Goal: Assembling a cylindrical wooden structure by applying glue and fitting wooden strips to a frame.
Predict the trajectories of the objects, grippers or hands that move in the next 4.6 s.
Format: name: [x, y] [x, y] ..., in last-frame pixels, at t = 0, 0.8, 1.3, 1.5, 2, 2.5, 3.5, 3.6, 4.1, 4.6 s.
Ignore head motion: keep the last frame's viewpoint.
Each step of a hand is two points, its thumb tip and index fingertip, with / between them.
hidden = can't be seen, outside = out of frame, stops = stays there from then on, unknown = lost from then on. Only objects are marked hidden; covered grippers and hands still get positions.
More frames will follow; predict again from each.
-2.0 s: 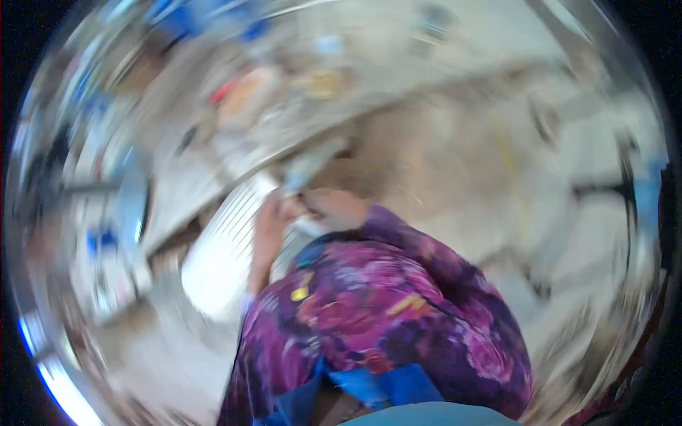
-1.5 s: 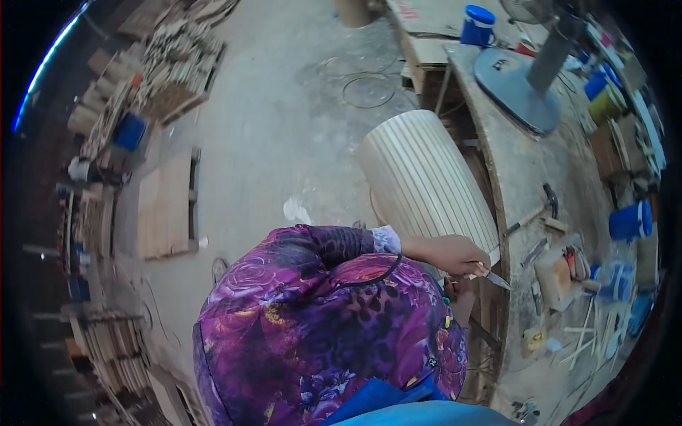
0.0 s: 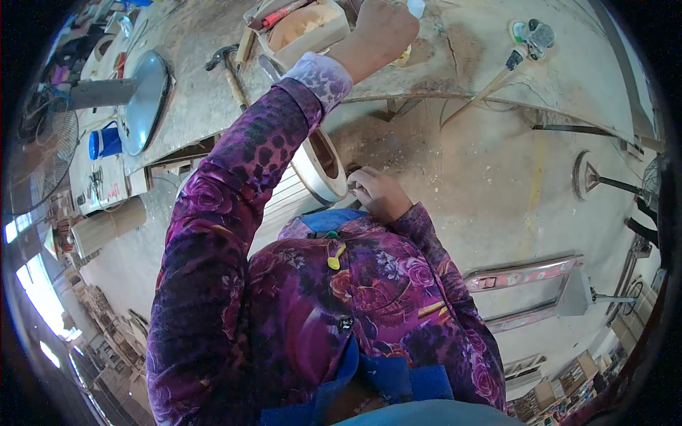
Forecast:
slatted wooden cylinder: [290, 186] [261, 181] [256, 187] [255, 189] [251, 177] [249, 175] [246, 171] [244, 171] [247, 166] hidden
small pointed metal knife: hidden [302, 91] [196, 234] [199, 246] [188, 228] [176, 223] [182, 213] [180, 212] [193, 192] [195, 190]
left hand: [398, 29]/[394, 33] [298, 103]/[301, 88] [197, 241]/[197, 232] [202, 247]/[198, 239] [189, 230]/[186, 224] [176, 230]/[174, 222] [181, 219]/[182, 212] [178, 217]/[179, 210] [192, 198]/[192, 191] [193, 195]/[195, 188]
right hand: [356, 192]/[352, 181] [352, 186]/[352, 177] [324, 179]/[326, 141] [312, 184]/[302, 146] [309, 184]/[291, 146] unknown

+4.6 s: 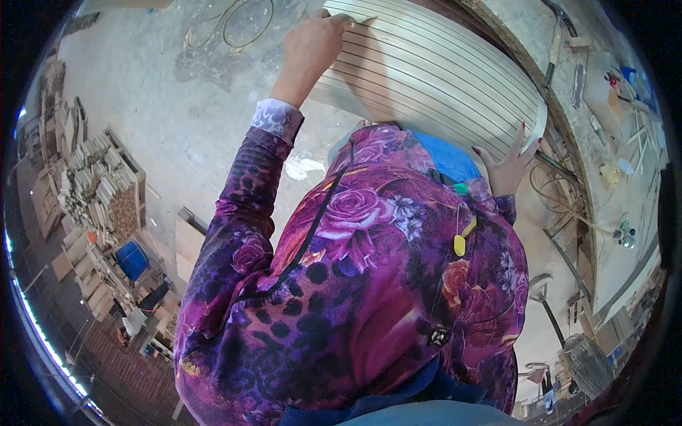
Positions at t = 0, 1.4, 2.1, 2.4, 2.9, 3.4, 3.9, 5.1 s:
small pointed metal knife: [350, 23] [338, 35] [340, 36] [340, 34] [335, 23] [345, 8] [342, 20] [361, 20]
left hand: [341, 27]/[349, 21] [329, 44]/[335, 34] [331, 44]/[338, 35] [331, 40]/[339, 33] [321, 28]/[329, 26] [336, 11]/[343, 11] [330, 22]/[342, 16] [350, 27]/[366, 16]

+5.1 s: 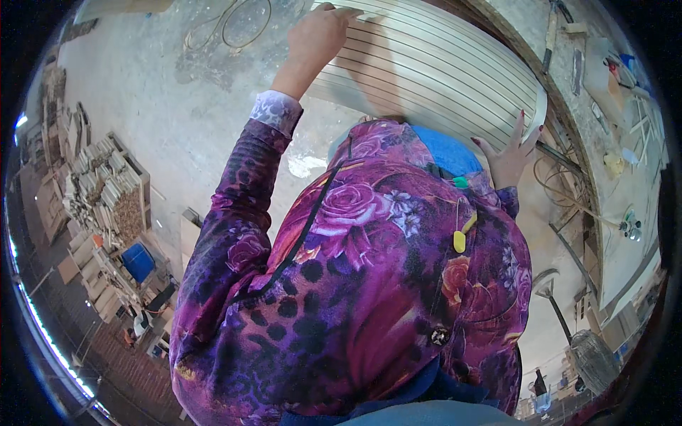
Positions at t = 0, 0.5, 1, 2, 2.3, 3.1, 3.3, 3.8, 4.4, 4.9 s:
small pointed metal knife: [352, 14] [354, 17] [359, 35] [367, 35] [367, 36] [392, 40] [398, 29] [401, 29] [398, 36] [400, 44]
left hand: [341, 22]/[357, 10] [343, 24]/[354, 15] [350, 45]/[359, 33] [357, 47]/[368, 34] [355, 47]/[365, 35] [382, 46]/[390, 37] [387, 37]/[398, 28] [387, 37]/[399, 31] [388, 45]/[399, 35] [389, 48]/[399, 40]

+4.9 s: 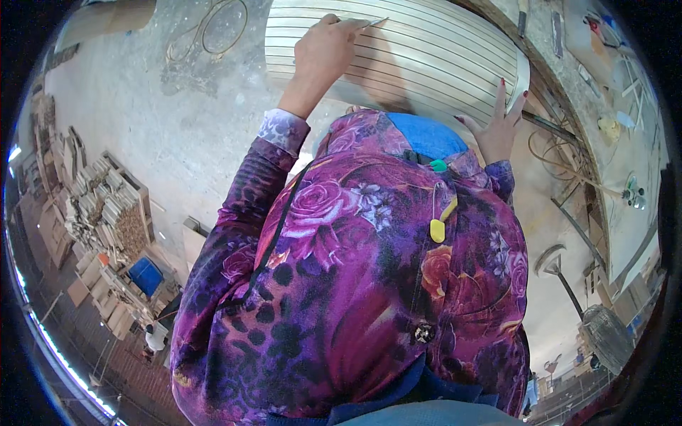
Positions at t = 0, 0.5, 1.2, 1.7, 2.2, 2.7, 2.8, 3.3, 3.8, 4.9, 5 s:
slatted wooden cylinder: [399, 54] [399, 55] [400, 55] [397, 55] [399, 56] [399, 57] [399, 57] [399, 56] [378, 53] [357, 46] [355, 46]
small pointed metal knife: [363, 28] [370, 20] [356, 28] [350, 24] [362, 34] [384, 37] [385, 36] [384, 35] [345, 41] [327, 44] [336, 48]
left hand: [352, 34]/[362, 25] [353, 26]/[363, 14] [342, 37]/[351, 27] [342, 36]/[349, 21] [356, 41]/[360, 31] [379, 43]/[383, 31] [379, 46]/[385, 32] [376, 45]/[382, 29] [347, 50]/[344, 35] [326, 56]/[325, 37] [338, 59]/[334, 38]
right hand: [458, 115]/[503, 80] [457, 115]/[503, 80] [459, 114]/[504, 80] [458, 115]/[502, 80] [458, 115]/[503, 80] [457, 115]/[503, 80] [457, 115]/[503, 81] [459, 115]/[501, 79] [463, 106]/[487, 65] [442, 99]/[466, 45] [439, 96]/[463, 43]

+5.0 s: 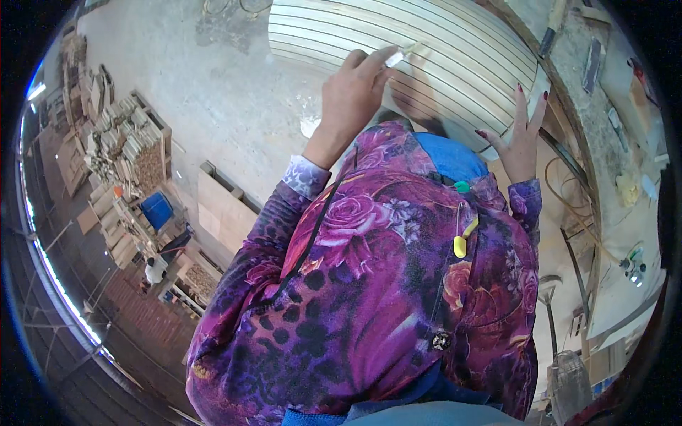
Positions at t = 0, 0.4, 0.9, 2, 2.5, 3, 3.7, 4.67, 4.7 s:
slatted wooden cylinder: [411, 55] [398, 48] [402, 48] [426, 68] stops
small pointed metal knife: [392, 60] [404, 85] [394, 38] [442, 52] [444, 52] [476, 82] [483, 90] [515, 105] [517, 106]
left hand: [392, 71]/[392, 48] [404, 94]/[406, 72] [385, 48]/[397, 35] [426, 59]/[441, 50] [429, 56]/[449, 49] [458, 84]/[477, 79] [465, 92]/[487, 90] [500, 102]/[520, 104] [503, 102]/[522, 104]
right hand: [480, 128]/[520, 85] [466, 113]/[501, 66] [468, 127]/[509, 82] [493, 144]/[535, 107] [493, 145]/[538, 109] [494, 145]/[536, 111] [491, 143]/[547, 114] [488, 145]/[549, 125] [489, 145]/[549, 125]

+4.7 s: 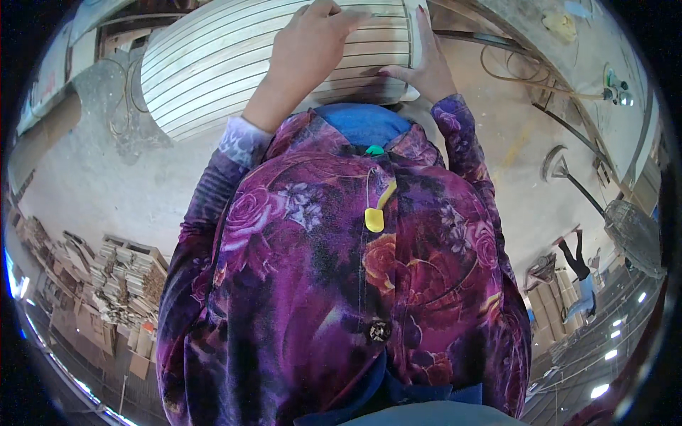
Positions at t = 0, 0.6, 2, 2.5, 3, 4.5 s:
small pointed metal knife: [362, 20] hidden [333, 23] [333, 24] [334, 33] [344, 73]
left hand: [347, 28]/[366, 15] [322, 16]/outside [327, 32]/[335, 18] [326, 33]/[332, 19] [328, 45]/[337, 28] [327, 80]/[347, 63]
right hand: [382, 75]/[421, 13] [384, 69]/[399, 16] [395, 25]/[404, 8] [391, 18]/[401, 9] [427, 19]/[426, 8] [412, 20]/[410, 11]

